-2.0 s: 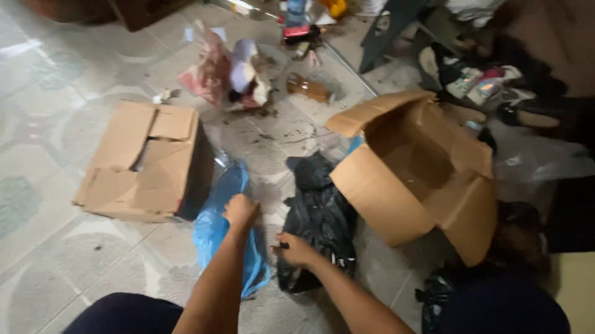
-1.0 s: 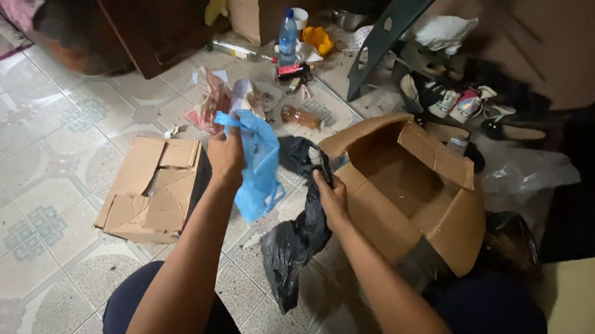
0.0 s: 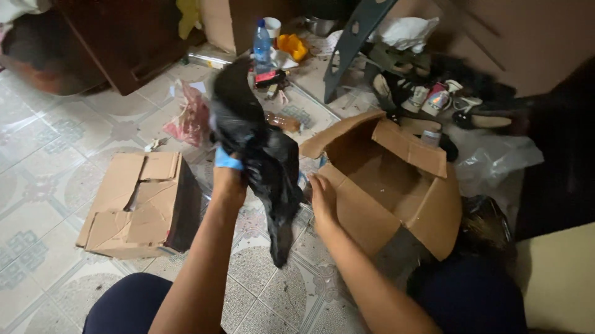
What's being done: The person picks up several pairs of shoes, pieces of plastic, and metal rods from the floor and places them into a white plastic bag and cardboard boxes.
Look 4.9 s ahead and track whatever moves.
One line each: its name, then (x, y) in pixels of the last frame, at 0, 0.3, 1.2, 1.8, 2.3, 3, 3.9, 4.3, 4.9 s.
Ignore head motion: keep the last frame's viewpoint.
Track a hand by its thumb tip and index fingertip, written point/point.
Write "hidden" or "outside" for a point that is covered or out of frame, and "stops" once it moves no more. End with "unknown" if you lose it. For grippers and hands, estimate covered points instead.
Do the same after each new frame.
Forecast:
blue plastic bag: (228, 160) (258, 185) (452, 230) outside (540, 251) outside (503, 236) (531, 228) (531, 228)
crumpled empty black plastic bag: (263, 158) (280, 180) (424, 202) (554, 277) (504, 259) hidden hidden hidden hidden
large open cardboard box: (386, 184) (386, 184) (386, 184) (386, 184) (374, 169) (430, 169) (430, 169) (430, 169) (398, 164)
large filled black trash bag: (483, 227) (483, 227) (483, 227) (483, 227) (483, 227) (457, 260) (442, 251) (439, 252) (443, 259)
left hand: (243, 148)/(241, 134) (269, 195)/(266, 181) (385, 172)/(386, 167) (511, 250)/(498, 232) (413, 244)/(409, 224) (462, 210)/(460, 208) (467, 208)/(466, 208) (459, 201)/(455, 198) (359, 197)/(355, 196)
right hand: (306, 182)/(300, 178) (286, 178)/(279, 176) (442, 190)/(422, 187) (547, 227)/(535, 227) (461, 253)/(468, 236) (479, 222)/(504, 216) (451, 250)/(446, 245) (489, 291)/(476, 285) (439, 215)/(439, 209)

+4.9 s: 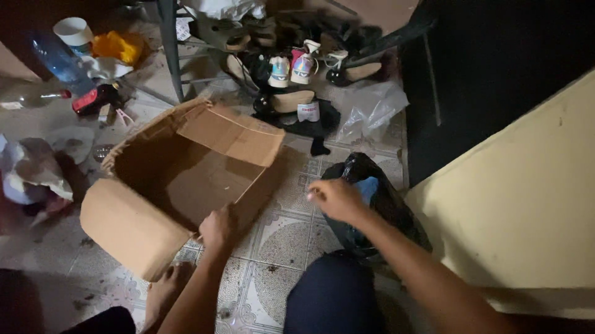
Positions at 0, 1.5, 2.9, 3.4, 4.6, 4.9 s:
large open cardboard box: (186, 186) (132, 247) outside outside outside outside
left hand: (233, 215)/(231, 213) (74, 250)/(47, 247) outside unknown
right hand: (309, 197)/(311, 188) (203, 247)/(217, 222) outside unknown

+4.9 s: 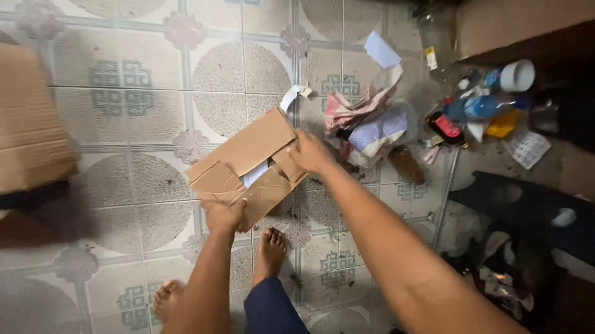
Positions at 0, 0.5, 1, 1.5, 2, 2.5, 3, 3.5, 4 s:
small closed cardboard box: (249, 170) (261, 186) (419, 279) outside outside outside outside outside outside
left hand: (242, 201)/(206, 201) (240, 201)/(192, 172) (412, 290)/(405, 222) outside outside outside outside outside outside
right hand: (289, 147)/(294, 133) (312, 178)/(331, 176) (500, 322)/(482, 310) outside outside outside outside outside outside

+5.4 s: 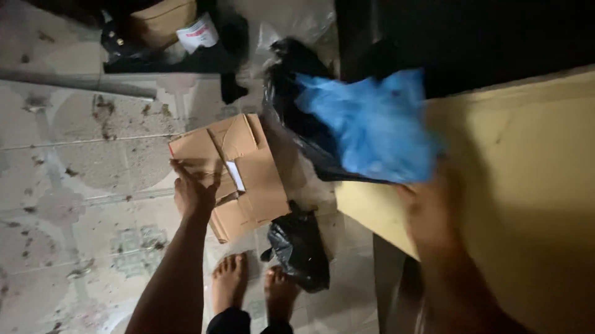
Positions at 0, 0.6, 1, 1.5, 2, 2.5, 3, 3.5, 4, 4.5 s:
blue plastic bag: (377, 125) (442, 138) (393, 207) (398, 155) (393, 150) (420, 122) stops
small closed cardboard box: (232, 176) (300, 178) (374, 151) stops
large filled black trash bag: (316, 116) (381, 147) (418, 182) (440, 168) (494, 176) outside outside outside outside (478, 98)
small black bag with sticks: (299, 249) (299, 249) (299, 249) (299, 249) (299, 249) (318, 210) (299, 195) (341, 212) (381, 159) (338, 184)
left hand: (222, 175)/(168, 161) (303, 177)/(294, 158) (387, 177)/(361, 125) (427, 131)/(415, 130) (403, 115)/(410, 90) (354, 133)/(350, 96) (303, 206)/(288, 174) (392, 205)/(368, 200) (351, 174)/(349, 171) (370, 114)/(370, 99)
right hand: (403, 189)/(405, 176) (458, 238)/(470, 215) (397, 238)/(401, 243) (347, 163)/(349, 160) (381, 163)/(375, 158) (333, 202)/(362, 183) (345, 218)/(345, 206) (370, 235)/(367, 219) (374, 195)/(376, 192) (362, 186)/(353, 184)

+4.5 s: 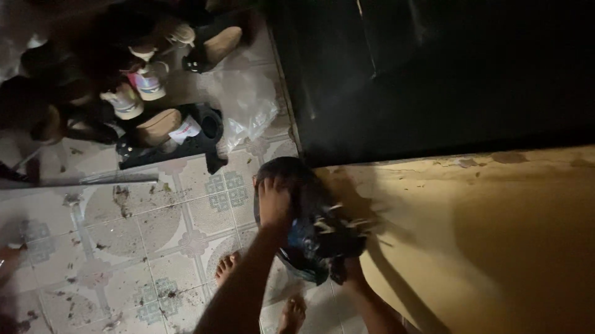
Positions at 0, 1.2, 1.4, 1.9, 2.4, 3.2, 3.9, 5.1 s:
large filled black trash bag: (293, 213) (300, 238) (299, 233) (273, 244) stops
clear plastic bag: (245, 107) (245, 107) (245, 107) (245, 107) (245, 107) (207, 67) (315, 177) (281, 293)
left hand: (287, 191)/(283, 176) (311, 200)/(302, 197) (314, 200)/(306, 191) (229, 207)/(231, 192) (115, 142)/(142, 144) (205, 167)/(181, 145) (259, 219)/(254, 199) (299, 332)/(283, 309)
right hand: (330, 247)/(323, 245) (306, 248)/(314, 222) (307, 248)/(309, 243) (248, 197)/(216, 193) (196, 158)/(215, 148) (236, 124)/(234, 127) (314, 229)/(320, 206) (317, 262)/(315, 251)

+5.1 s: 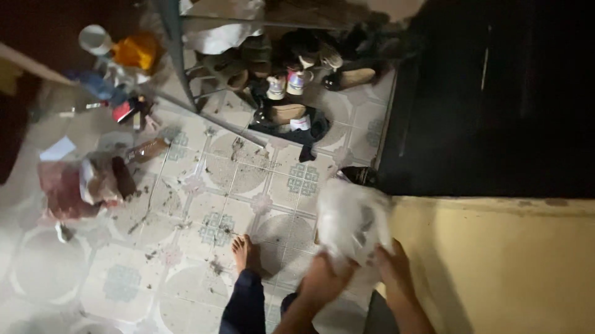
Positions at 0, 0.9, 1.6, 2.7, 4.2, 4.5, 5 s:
clear plastic bag: (353, 223) outside outside outside hidden hidden hidden
left hand: (352, 276)/(344, 261) outside outside outside outside outside outside
right hand: (378, 245)/(378, 240) outside outside outside outside outside outside/(112, 4)

